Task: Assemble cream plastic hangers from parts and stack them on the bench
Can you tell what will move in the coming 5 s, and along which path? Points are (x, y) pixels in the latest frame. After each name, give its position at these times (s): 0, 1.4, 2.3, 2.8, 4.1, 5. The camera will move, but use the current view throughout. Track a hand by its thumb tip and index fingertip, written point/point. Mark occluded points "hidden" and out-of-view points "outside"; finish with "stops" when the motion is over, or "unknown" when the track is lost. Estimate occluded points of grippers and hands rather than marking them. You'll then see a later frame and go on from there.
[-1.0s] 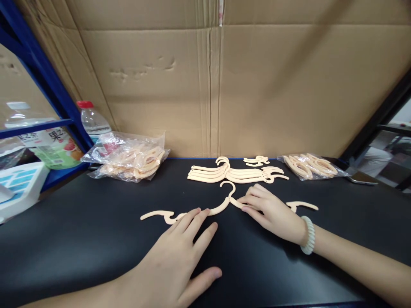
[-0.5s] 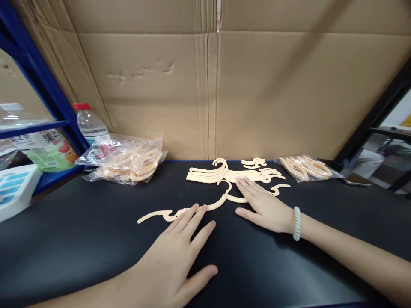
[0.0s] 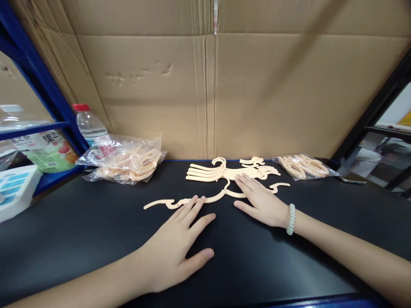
cream plastic hanger body: (223, 176) (223, 176) (223, 176) (223, 176) (245, 172) (253, 176)
cream hanger end piece: hidden (255, 160) (253, 148) (192, 191) (173, 188) (164, 191)
left hand: (209, 252)/(216, 218) (206, 246)/(227, 234) (206, 247)/(225, 233) (204, 207)/(200, 213) (189, 194)/(183, 198) (189, 194)/(186, 197)
right hand: (235, 203)/(233, 179) (264, 161)/(264, 163) (258, 153)/(261, 160) (199, 213)/(208, 218) (262, 190)/(253, 180) (264, 195)/(257, 186)

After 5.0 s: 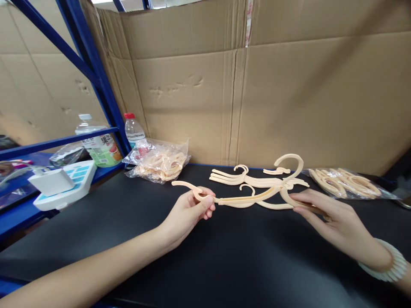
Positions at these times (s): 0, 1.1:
cream plastic hanger body: (283, 186) (279, 209)
left hand: (217, 197)/(213, 200) (218, 207)/(211, 209)
right hand: (296, 208)/(287, 198) (297, 218)/(289, 212)

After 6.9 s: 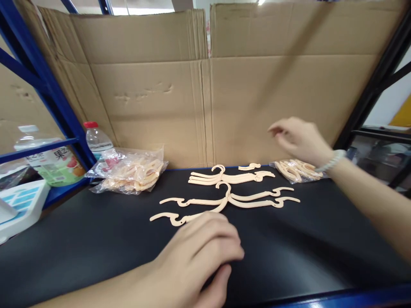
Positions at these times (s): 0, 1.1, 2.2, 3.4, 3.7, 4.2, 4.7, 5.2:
cream plastic hanger body: (222, 179) (222, 179) (222, 180) (252, 188) (250, 195) (240, 192) (242, 178) (229, 199)
cream hanger end piece: (250, 167) (244, 155) (202, 213) (180, 197) (180, 198) (171, 201) (171, 202) (166, 227)
left hand: (223, 277)/(240, 263) (232, 244)/(241, 237) (224, 213)/(223, 218) (197, 209)/(193, 211) (195, 211)/(188, 213) (193, 207)/(182, 211) (191, 203)/(192, 207) (216, 283)/(228, 253)
right hand: (270, 139)/(266, 134) (255, 158)/(252, 159) (237, 182)/(238, 183) (262, 194)/(256, 194) (264, 201)/(257, 198) (258, 211)/(252, 205) (258, 202)/(253, 197) (253, 212)/(243, 212)

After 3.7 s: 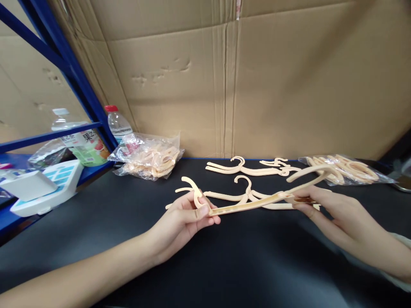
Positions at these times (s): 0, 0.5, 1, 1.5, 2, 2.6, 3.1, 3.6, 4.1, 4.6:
cream plastic hanger: (249, 192) (249, 192) (249, 192) (249, 192) (249, 192) (249, 192) (251, 186) stops
cream plastic hanger body: (281, 196) (271, 192) (273, 174) (253, 198) (252, 204) (251, 196) (251, 195) (250, 195) stops
cream hanger end piece: (170, 206) (170, 206) (170, 206) (170, 206) (170, 206) (170, 206) (185, 187) (181, 187) (196, 186) hidden
cream hanger end piece: (196, 192) (185, 195) (186, 195) (179, 222) (185, 205) (192, 193) (187, 190) (184, 190) (193, 189) (195, 190)
left hand: (213, 209)/(205, 209) (210, 203)/(198, 205) (208, 198)/(208, 201) (236, 296)/(251, 263) (228, 268)/(239, 231) (225, 250)/(237, 212) (217, 225)/(219, 190) (211, 210)/(213, 184) (196, 196)/(204, 176) (198, 195)/(208, 183)
right hand: (299, 206)/(289, 201) (289, 216)/(282, 208) (291, 205)/(283, 197) (281, 215)/(268, 213) (280, 214)/(270, 218) (278, 206)/(264, 190) (276, 200)/(263, 190) (280, 199)/(270, 184) (309, 204)/(290, 179) (304, 200)/(289, 186)

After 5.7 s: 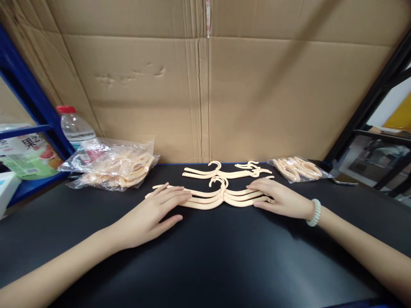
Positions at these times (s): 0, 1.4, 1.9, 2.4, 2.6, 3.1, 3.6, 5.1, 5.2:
cream plastic hanger body: (217, 174) (217, 174) (217, 174) (217, 174) (218, 175) (224, 161) (236, 181) (237, 200) (236, 197)
cream hanger end piece: (154, 193) (164, 196) stops
cream hanger end piece: (245, 166) (246, 167) (218, 170) (184, 201) (181, 196) (171, 191) (154, 191) (161, 202) (160, 201)
left hand: (180, 215)/(194, 199) (199, 230)/(211, 231) (212, 230)/(215, 207) (198, 205)/(191, 214) (192, 200)/(188, 208) (185, 194)/(178, 200) (178, 193)/(174, 196) (180, 219)/(169, 216) (180, 218)/(168, 214)
right hand: (255, 204)/(247, 190) (252, 164)/(255, 166) (225, 186)/(231, 197) (227, 179)/(227, 182) (237, 178)/(234, 177) (239, 170)/(240, 171) (256, 191)/(249, 190) (257, 210)/(249, 202) (256, 211)/(249, 204)

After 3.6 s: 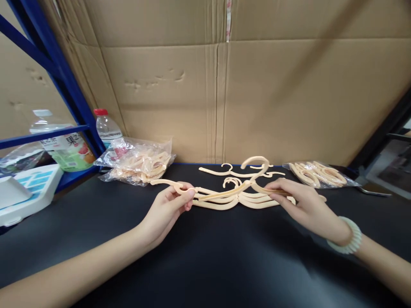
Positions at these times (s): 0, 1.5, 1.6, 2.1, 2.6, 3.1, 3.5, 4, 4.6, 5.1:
cream plastic hanger body: (252, 181) (253, 200) (252, 198) (254, 177) (241, 196) (239, 201) stops
cream hanger end piece: (175, 187) (181, 197) (180, 196) (177, 199) (177, 216) (182, 202) stops
left hand: (197, 190)/(193, 193) (199, 215)/(189, 210) (199, 213)/(188, 208) (201, 200)/(196, 202) (221, 274)/(243, 244) (218, 266)/(232, 237) (217, 265)/(232, 237) (217, 261)/(234, 236) (219, 263)/(234, 235) (217, 264)/(238, 236)
right hand: (274, 192)/(266, 192) (274, 212)/(267, 204) (274, 213)/(266, 205) (274, 203)/(267, 197) (265, 210)/(258, 212) (267, 209)/(263, 213) (270, 207)/(263, 209) stops

